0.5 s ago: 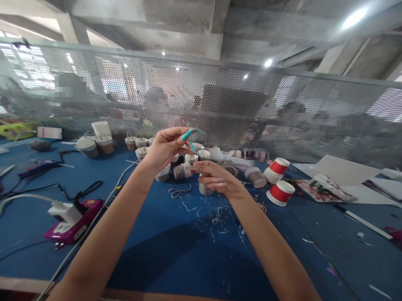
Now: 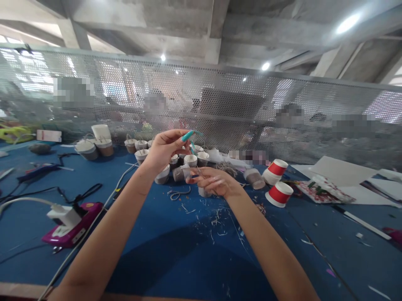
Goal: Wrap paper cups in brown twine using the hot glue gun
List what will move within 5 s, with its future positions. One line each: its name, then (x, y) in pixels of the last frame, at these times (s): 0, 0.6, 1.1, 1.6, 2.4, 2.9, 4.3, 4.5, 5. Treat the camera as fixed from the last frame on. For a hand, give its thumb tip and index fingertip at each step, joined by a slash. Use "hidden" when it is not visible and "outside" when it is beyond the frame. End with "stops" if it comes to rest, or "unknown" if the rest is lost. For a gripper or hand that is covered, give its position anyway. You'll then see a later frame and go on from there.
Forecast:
piece of brown twine: (192, 156) hidden hidden (199, 153) (197, 159) (199, 156) (186, 143) stops
left hand: (189, 138)/(191, 133) (204, 162)/(200, 147) (202, 172)/(210, 169) (195, 149)/(193, 149) (192, 155)/(191, 153) (198, 152)/(196, 152) (185, 142)/(186, 142) stops
right hand: (193, 171)/(188, 174) (200, 164)/(200, 164) (198, 176)/(192, 171) (200, 155)/(197, 170) (197, 167)/(199, 175) (199, 164)/(207, 167) (216, 172)/(217, 176) (215, 172)/(218, 177) (212, 172)/(214, 176)

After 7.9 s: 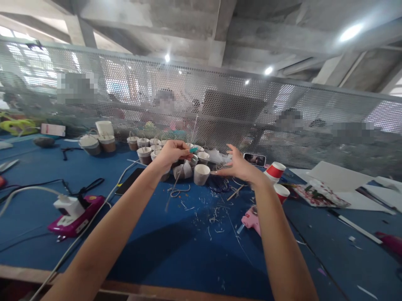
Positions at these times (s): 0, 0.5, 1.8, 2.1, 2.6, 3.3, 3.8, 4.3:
blue-handled scissors: (219, 186) (219, 186) (219, 186) (220, 178) (222, 167) (226, 150) (215, 153) (212, 154)
piece of brown twine: (190, 149) (211, 150) (187, 155) (187, 156) (193, 158) (192, 137) (195, 126) (202, 136)
left hand: (192, 152)/(189, 153) (203, 166)/(202, 161) (188, 155)/(186, 154) (185, 156)/(186, 156) (191, 161)/(192, 163) (185, 144)/(188, 142) (183, 138)/(187, 134) (191, 146)/(196, 143)
right hand: (214, 173)/(226, 143) (213, 144)/(210, 153) (179, 195)/(181, 187) (200, 196)/(205, 193) (211, 182)/(215, 180) (217, 166)/(218, 162) (210, 153)/(212, 156) (207, 155)/(207, 161)

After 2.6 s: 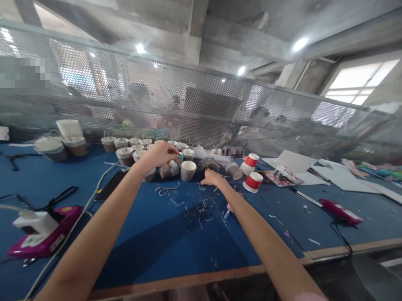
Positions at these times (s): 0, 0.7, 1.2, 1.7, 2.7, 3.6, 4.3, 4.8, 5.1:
blue-handled scissors: (209, 161) (210, 145) (201, 149) (199, 150) (196, 152) (201, 150) (212, 145) (206, 143) (203, 143)
piece of brown twine: (180, 155) (177, 135) (180, 124) (187, 134) (186, 138) (185, 144) (186, 141) stops
left hand: (178, 158)/(179, 160) (170, 142)/(174, 140) (169, 136)/(172, 132) (177, 143)/(182, 140) (177, 145)/(182, 146) (176, 146)/(181, 148) (182, 146)/(186, 145) (184, 147)/(186, 148) (185, 146)/(187, 148)
right hand: (198, 177)/(202, 175) (204, 160)/(203, 157) (196, 149)/(198, 152) (194, 151)/(194, 157) (188, 154)/(193, 161) (191, 149)/(194, 159) (205, 144)/(208, 143) (207, 146)/(212, 145) (205, 148)/(211, 146)

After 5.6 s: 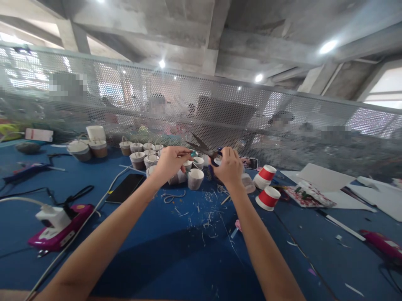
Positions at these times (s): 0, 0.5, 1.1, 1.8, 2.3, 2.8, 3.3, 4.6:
blue-handled scissors: (208, 151) (207, 153) (206, 154) (211, 152) (206, 154) (203, 155) (202, 156) (212, 159)
piece of brown twine: (195, 149) (194, 149) (193, 148) (192, 146) (188, 145) stops
left hand: (190, 155)/(193, 154) (190, 155)/(194, 154) (190, 154)/(194, 154) (186, 153)/(189, 152) (182, 150)/(184, 148) (179, 151)/(185, 149) (179, 152)/(185, 149) (183, 150)/(185, 147)
right hand: (210, 156)/(219, 155) (209, 157)/(218, 156) (207, 159)/(216, 159) (211, 156)/(220, 156) (206, 159)/(217, 158) (202, 160)/(213, 161) (201, 159)/(214, 160) (212, 151)/(209, 172)

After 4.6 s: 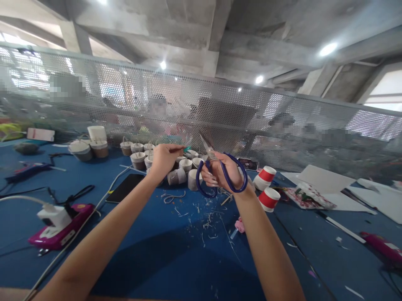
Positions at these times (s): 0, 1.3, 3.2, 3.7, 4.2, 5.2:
blue-handled scissors: (213, 160) (209, 162) (225, 195) stops
piece of brown twine: (188, 144) (195, 149) (204, 159) (204, 165) (210, 166) (219, 181)
left hand: (183, 151)/(186, 148) (191, 158)/(193, 154) (196, 167)/(198, 165) (201, 175)/(203, 172) (198, 168)/(199, 165) (197, 186)/(199, 170)
right hand: (212, 152)/(210, 173) (208, 163)/(206, 176) (211, 159)/(210, 165) (206, 159)/(208, 161) (218, 149)/(214, 161) (219, 182)/(223, 182)

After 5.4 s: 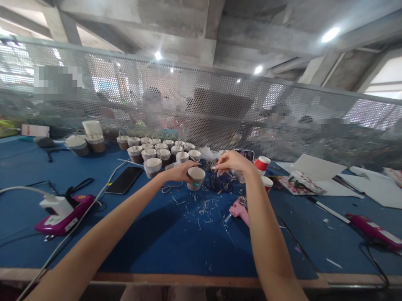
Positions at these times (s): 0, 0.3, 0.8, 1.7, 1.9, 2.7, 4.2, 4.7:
twine-wrapped paper cup: (195, 178) (194, 187) stops
piece of brown twine: (212, 170) (213, 171) (201, 171) (197, 160) (197, 156) (197, 154) (195, 152) (195, 152)
left hand: (192, 184)/(201, 166) (184, 193)/(202, 177) (196, 167)/(196, 170) (195, 161)/(191, 166) (192, 158)/(190, 163) (192, 156)/(185, 162) (195, 156)/(188, 162) (195, 152)/(193, 159)
right hand: (213, 170)/(219, 169) (211, 173)/(218, 171) (201, 178)/(206, 176) (196, 157)/(201, 171) (197, 154)/(202, 167) (197, 153)/(207, 163) (192, 150)/(201, 165) (195, 146)/(205, 162)

